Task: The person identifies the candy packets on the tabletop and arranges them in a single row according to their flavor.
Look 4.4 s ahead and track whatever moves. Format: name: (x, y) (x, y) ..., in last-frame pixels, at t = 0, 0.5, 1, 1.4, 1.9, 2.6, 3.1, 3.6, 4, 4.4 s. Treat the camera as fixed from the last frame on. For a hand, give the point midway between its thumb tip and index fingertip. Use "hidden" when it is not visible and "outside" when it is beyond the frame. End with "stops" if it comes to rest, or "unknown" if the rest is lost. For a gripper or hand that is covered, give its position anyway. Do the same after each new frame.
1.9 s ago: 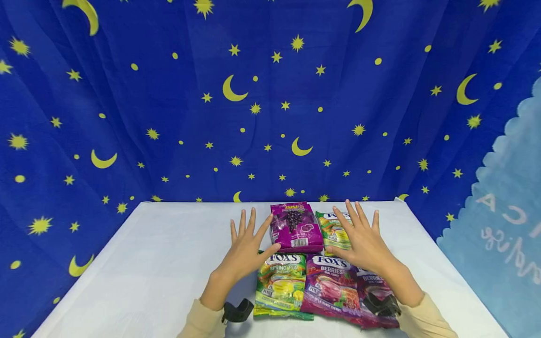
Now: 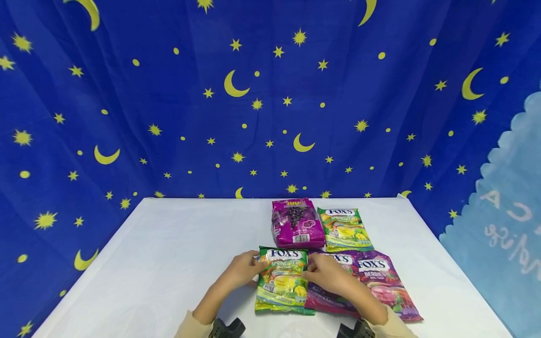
green Fox's Spring Tea candy packet: (283, 280) (283, 280) (282, 280) (280, 280) (277, 270) (252, 261) (229, 245) (218, 236) (213, 235) (212, 235)
left hand: (261, 259) (263, 263) (262, 263) (257, 266) (252, 257) (228, 248) (205, 238) (194, 229) (189, 228) (187, 229)
right hand: (302, 268) (302, 266) (301, 268) (299, 266) (297, 260) (272, 255) (248, 241) (236, 234) (230, 234) (229, 233)

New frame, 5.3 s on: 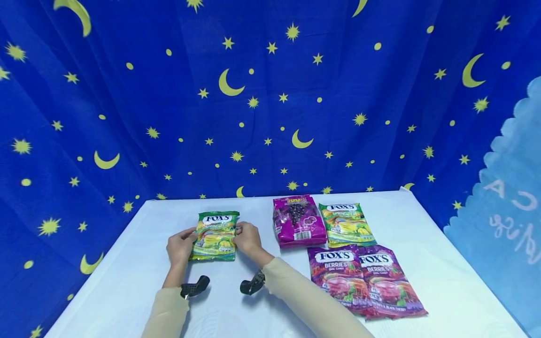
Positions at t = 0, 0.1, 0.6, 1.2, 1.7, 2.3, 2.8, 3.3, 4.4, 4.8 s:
left hand: (191, 232) (191, 233) (189, 229) (231, 226) (270, 225) (310, 224) (331, 226) unknown
right hand: (232, 233) (232, 233) (234, 234) (246, 229) (283, 225) (327, 214) (346, 211) (365, 215) (371, 226) (370, 223)

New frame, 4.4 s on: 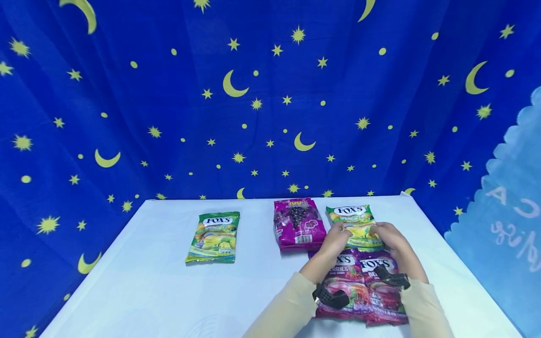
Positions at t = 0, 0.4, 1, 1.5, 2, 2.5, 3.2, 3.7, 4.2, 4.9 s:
green Fox's Spring Tea candy packet: (355, 227) (358, 224) (351, 217) (334, 223) (317, 229) (310, 229) (309, 229) (307, 229) (306, 230) (277, 230)
left hand: (346, 227) (344, 225) (328, 218) (312, 221) (294, 227) (286, 229) (285, 229) (284, 229) (284, 230) (255, 228)
right hand: (372, 230) (372, 227) (367, 217) (346, 221) (330, 225) (323, 227) (322, 227) (320, 227) (320, 225) (291, 227)

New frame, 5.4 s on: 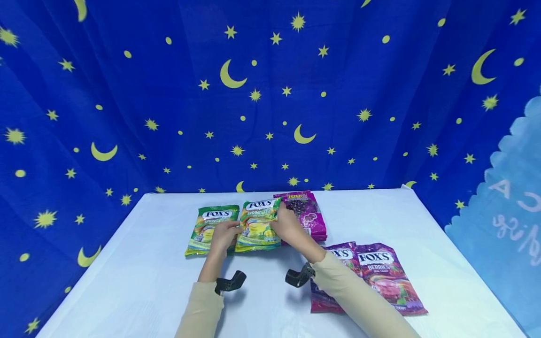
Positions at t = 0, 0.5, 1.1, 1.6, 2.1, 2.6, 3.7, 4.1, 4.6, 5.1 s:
green Fox's Spring Tea candy packet: (258, 225) (247, 230) (247, 234) (247, 234) (248, 233) (248, 232) (241, 231) stops
left hand: (239, 226) (228, 227) (227, 226) (226, 225) (226, 226) (226, 233) (261, 230) (274, 233) (276, 223) (279, 222)
right hand: (275, 212) (268, 219) (262, 241) (261, 242) (262, 240) (262, 228) (288, 226) (311, 226) (317, 219) (315, 219)

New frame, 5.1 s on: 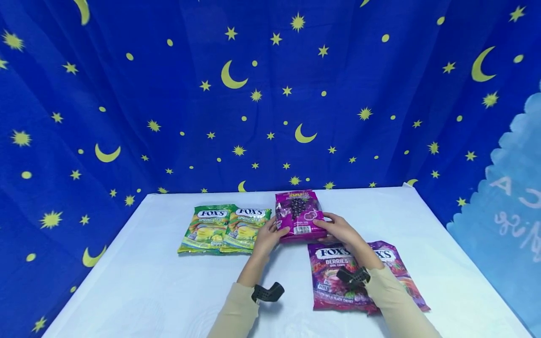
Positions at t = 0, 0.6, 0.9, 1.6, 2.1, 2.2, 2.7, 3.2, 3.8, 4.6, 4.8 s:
magenta grape gummy packet: (300, 215) (300, 217) (297, 215) (301, 215) (300, 217) (300, 217) (296, 219) (288, 221) stops
left hand: (281, 221) (279, 223) (277, 223) (279, 217) (279, 220) (279, 221) (278, 220) (270, 221) (268, 225) (265, 229) (262, 230)
right hand: (317, 218) (318, 219) (315, 222) (315, 226) (315, 226) (315, 227) (312, 229) (305, 232) (303, 232) (310, 232) (316, 232)

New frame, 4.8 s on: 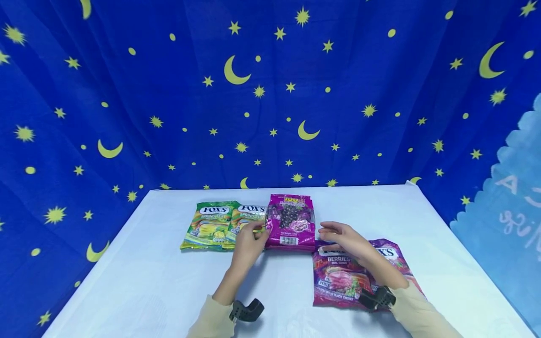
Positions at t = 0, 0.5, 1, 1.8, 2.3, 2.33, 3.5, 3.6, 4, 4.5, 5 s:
purple Fox's Berries candy packet: (341, 273) (341, 273) (341, 273) (343, 280) (348, 285) (348, 286) (317, 254) (313, 250) (311, 240) stops
left hand: (265, 227) (279, 254) (303, 264) (314, 273) (319, 277) (319, 277) (294, 244) (291, 239) (288, 231) (286, 226) (286, 226)
right hand: (319, 230) (341, 244) (356, 254) (362, 266) (367, 273) (367, 273) (333, 241) (330, 238) (326, 230) stops

